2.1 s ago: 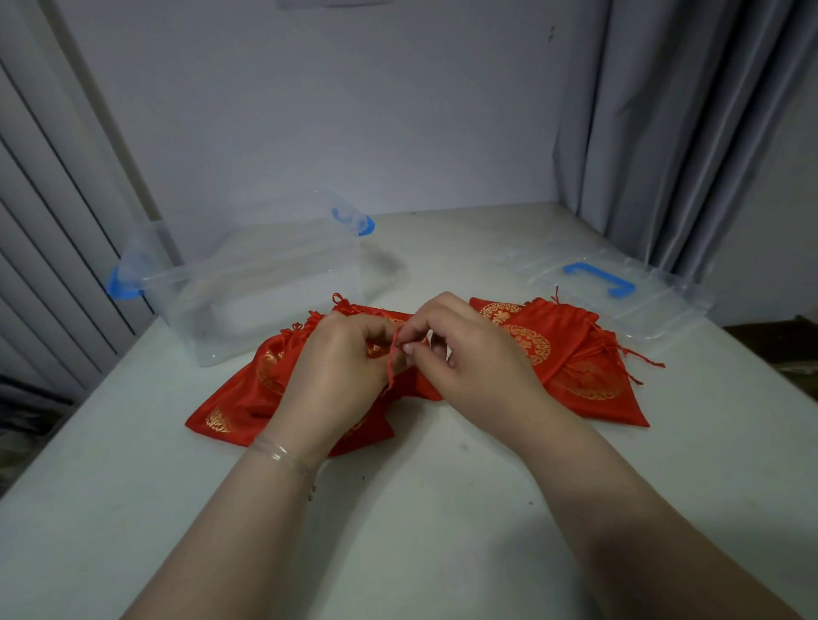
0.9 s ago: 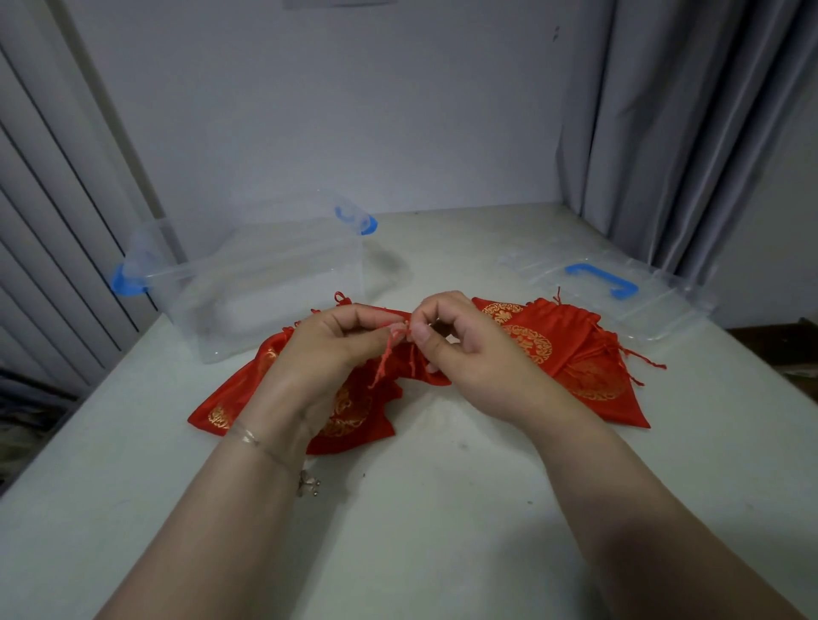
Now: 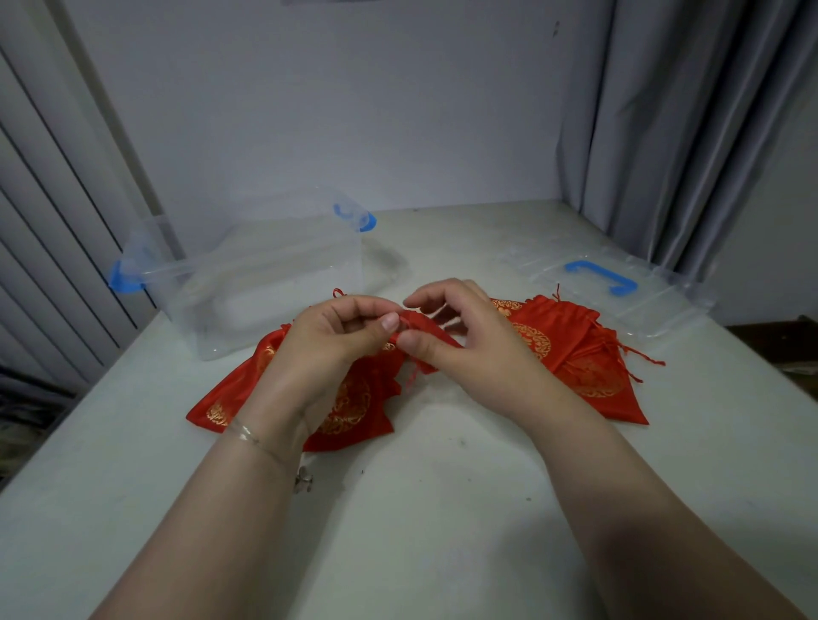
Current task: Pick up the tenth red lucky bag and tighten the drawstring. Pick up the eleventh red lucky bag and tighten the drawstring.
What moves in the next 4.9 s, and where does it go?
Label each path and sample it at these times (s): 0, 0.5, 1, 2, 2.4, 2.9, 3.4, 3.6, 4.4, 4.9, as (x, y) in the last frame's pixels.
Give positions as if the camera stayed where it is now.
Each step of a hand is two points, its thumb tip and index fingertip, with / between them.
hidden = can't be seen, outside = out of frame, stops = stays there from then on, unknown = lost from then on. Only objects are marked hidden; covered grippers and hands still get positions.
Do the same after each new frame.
red drawstring bag with gold emblem: (427, 343) (420, 355) (436, 364) (401, 386) (391, 368) (437, 377) (395, 362) (405, 375) stops
red drawstring bag with gold emblem: (543, 332) (543, 332) (543, 332) (543, 332) (543, 332) (543, 332) (538, 320) (539, 319) (384, 338) (425, 362)
left hand: (399, 321)/(403, 314) (402, 328)/(403, 318) (402, 332)/(405, 313) (405, 329)/(410, 331) (383, 323)/(389, 325) (429, 342)/(424, 319) (385, 345)/(363, 322) (398, 324)/(380, 312) (372, 313)/(380, 299) (361, 286)/(409, 295)
right hand: (394, 333)/(403, 311) (410, 330)/(413, 329) (411, 316)/(418, 342) (420, 345)/(415, 344) (428, 344)/(423, 348) (447, 320)/(439, 325) (481, 362)/(500, 340) (492, 355)/(502, 342) (420, 303)/(428, 321) (436, 295)/(430, 316)

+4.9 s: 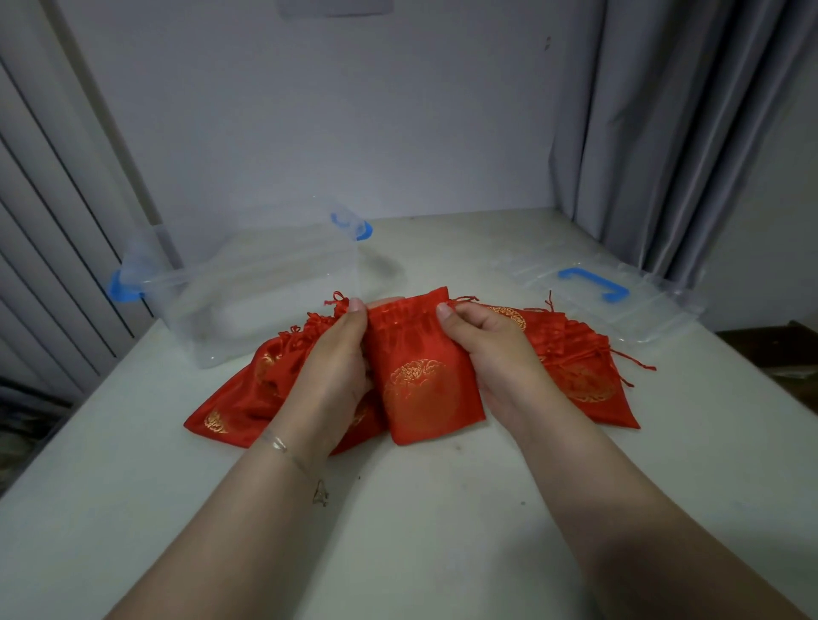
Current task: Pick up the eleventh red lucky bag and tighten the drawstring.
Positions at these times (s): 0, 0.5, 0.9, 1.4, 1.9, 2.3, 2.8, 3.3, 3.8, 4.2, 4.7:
red drawstring bag with gold emblem: (421, 368) (440, 356) (504, 385) (453, 412) (438, 423) (415, 417) (436, 356) (401, 425) (439, 410) (415, 426) (415, 433)
left hand: (358, 294)/(405, 302) (364, 298)/(383, 340) (412, 309)/(451, 335) (411, 335)/(425, 350) (413, 352)/(420, 349) (413, 333)/(419, 327) (390, 341)/(391, 332) (395, 335)/(414, 330) (413, 326)/(411, 340) (413, 347)/(410, 344) (416, 346)/(418, 347)
right hand: (432, 303)/(426, 323) (476, 287)/(466, 292) (482, 315)/(474, 335) (454, 308)/(447, 329) (430, 300)/(404, 301) (412, 325)/(406, 346) (430, 334)/(423, 335) (425, 339)/(417, 336) (432, 331)/(431, 333) (417, 337)/(415, 336) (425, 328)/(396, 311)

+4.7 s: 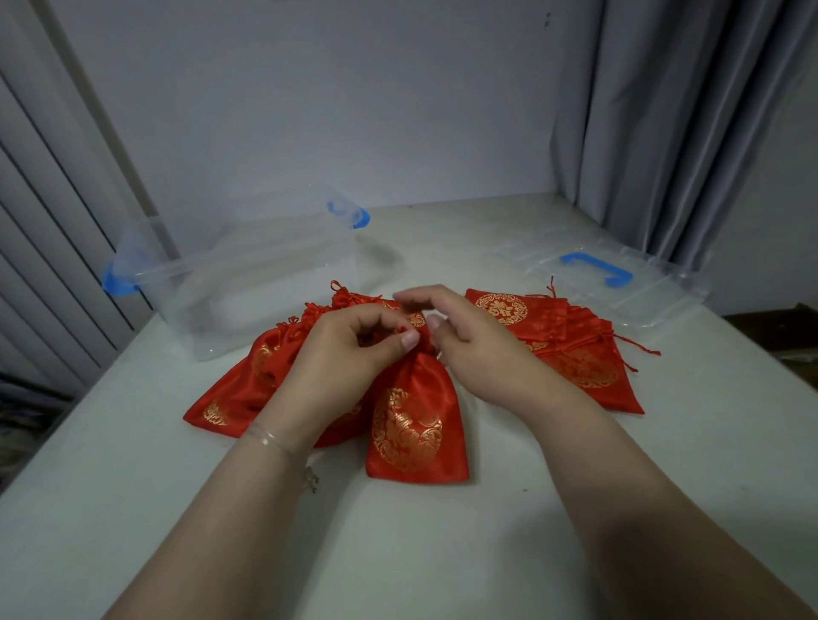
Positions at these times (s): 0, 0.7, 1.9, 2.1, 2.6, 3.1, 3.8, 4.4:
red drawstring bag with gold emblem: (415, 422) (415, 376) (378, 397) (386, 405) (379, 408) (384, 409) (394, 408) (407, 419)
left hand: (415, 334)/(417, 335) (379, 319)/(377, 309) (395, 327)/(404, 317) (404, 326)/(418, 314) (415, 329)/(410, 327) (414, 331)/(409, 330) (399, 333)/(402, 333) (412, 337)/(408, 335)
right hand: (424, 315)/(394, 298) (411, 328)/(434, 374) (411, 320)/(412, 331) (418, 316)/(409, 312) (419, 334)/(414, 328) (421, 339)/(416, 331) (431, 340)/(436, 339) (436, 334)/(434, 328)

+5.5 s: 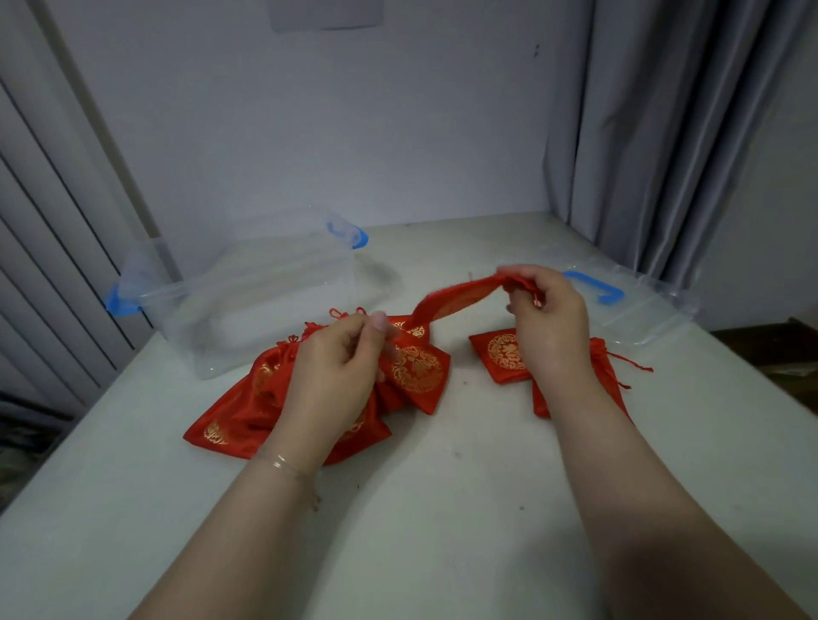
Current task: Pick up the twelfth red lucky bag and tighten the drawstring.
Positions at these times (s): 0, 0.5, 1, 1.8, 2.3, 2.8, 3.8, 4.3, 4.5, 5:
red drawstring bag with gold emblem: (463, 297) (414, 337) (393, 404) (426, 368) (391, 387) (421, 432) (406, 428) (412, 396) (413, 399) (401, 425)
left hand: (376, 303)/(399, 333) (359, 299)/(414, 330) (352, 305)/(370, 358) (320, 291)/(345, 337) (296, 292)/(342, 292) (409, 346)/(417, 351) (406, 354)/(413, 350) (382, 337)/(382, 329) (384, 344)/(382, 335) (395, 347)/(405, 334)
right hand: (513, 289)/(494, 265) (434, 326)/(427, 318) (459, 359)/(424, 333) (512, 300)/(513, 308) (427, 310)/(456, 315) (414, 340)/(431, 362) (417, 351)/(401, 338) (429, 327)/(425, 342) (427, 362)/(432, 375) (418, 339)/(400, 324)

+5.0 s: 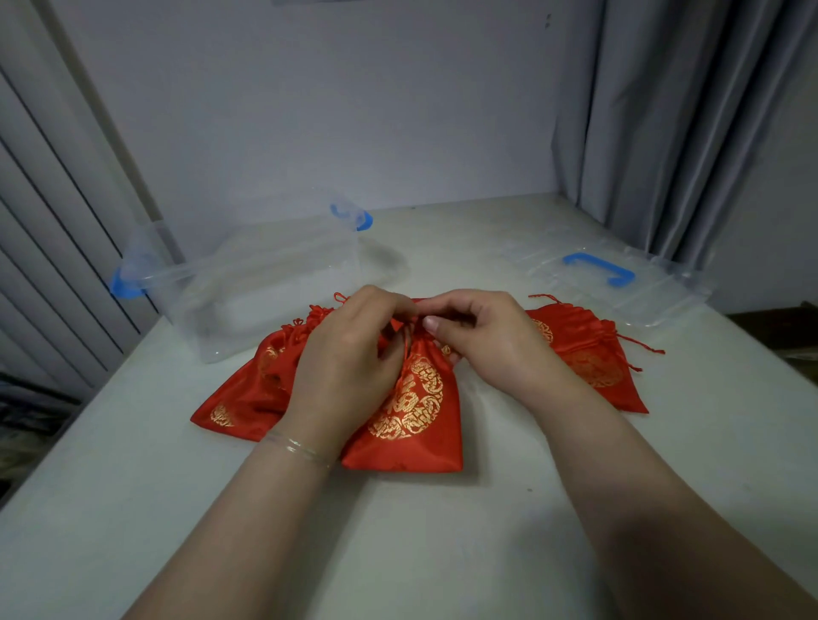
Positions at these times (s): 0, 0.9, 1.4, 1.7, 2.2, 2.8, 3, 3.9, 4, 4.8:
red drawstring bag with gold emblem: (409, 403) (424, 386) (435, 401) (408, 404) (381, 403) (371, 405) (376, 409) (394, 414) (390, 414) (379, 420)
left hand: (401, 328)/(411, 315) (406, 328)/(410, 333) (421, 326)/(414, 332) (431, 315)/(443, 331) (411, 328)/(406, 336) (407, 338)/(405, 329) (407, 342)/(406, 337) (406, 329)/(416, 323) (411, 333)/(420, 326) (412, 327)/(411, 331)
right hand: (425, 320)/(406, 305) (453, 312)/(454, 320) (433, 323)/(431, 322) (431, 323)/(432, 320) (415, 326)/(414, 321) (410, 334)/(407, 334) (409, 337)/(406, 336) (406, 338)/(395, 326) (407, 340)/(400, 339) (409, 311)/(411, 338)

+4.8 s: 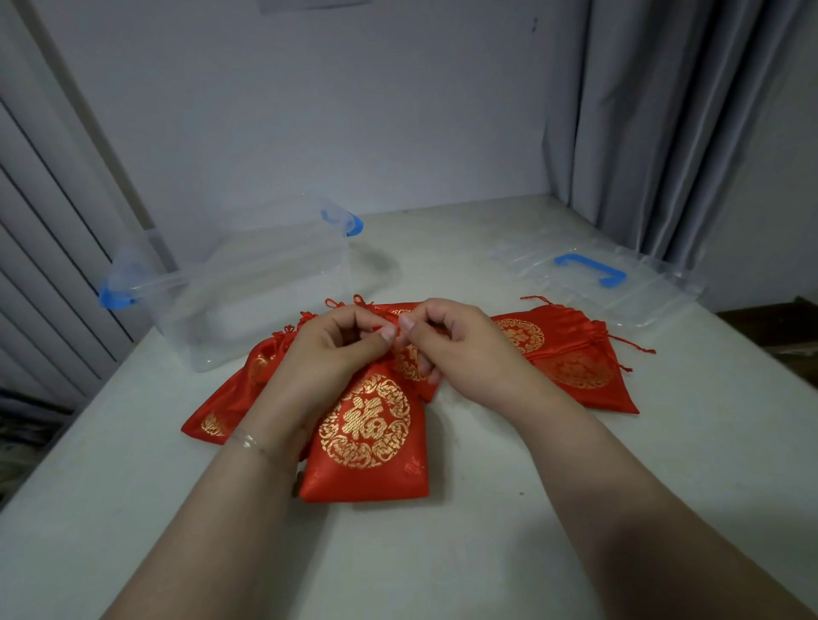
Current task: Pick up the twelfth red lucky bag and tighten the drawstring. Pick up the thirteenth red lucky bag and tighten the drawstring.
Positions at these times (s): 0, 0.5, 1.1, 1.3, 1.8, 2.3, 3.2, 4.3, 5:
red drawstring bag with gold emblem: (368, 426) (399, 408) (362, 417) (368, 415) (378, 418) (395, 396) (378, 367) (393, 447) (393, 447)
red drawstring bag with gold emblem: (534, 332) (534, 332) (534, 332) (534, 332) hidden hidden (525, 327) (402, 361) (441, 377)
left hand: (400, 332)/(399, 336) (395, 339)/(393, 327) (382, 336)/(394, 320) (377, 336)/(389, 326) (395, 334)/(404, 326) (385, 328)/(387, 332) (335, 344)/(344, 326) (388, 313)/(408, 317) (386, 306)/(399, 339)
right hand: (397, 316)/(399, 343) (400, 335)/(409, 360) (392, 345)/(391, 347) (397, 327)/(396, 335) (407, 338)/(407, 332) (427, 320)/(426, 324) (490, 347)/(506, 334) (416, 283)/(415, 333) (476, 299)/(458, 310)

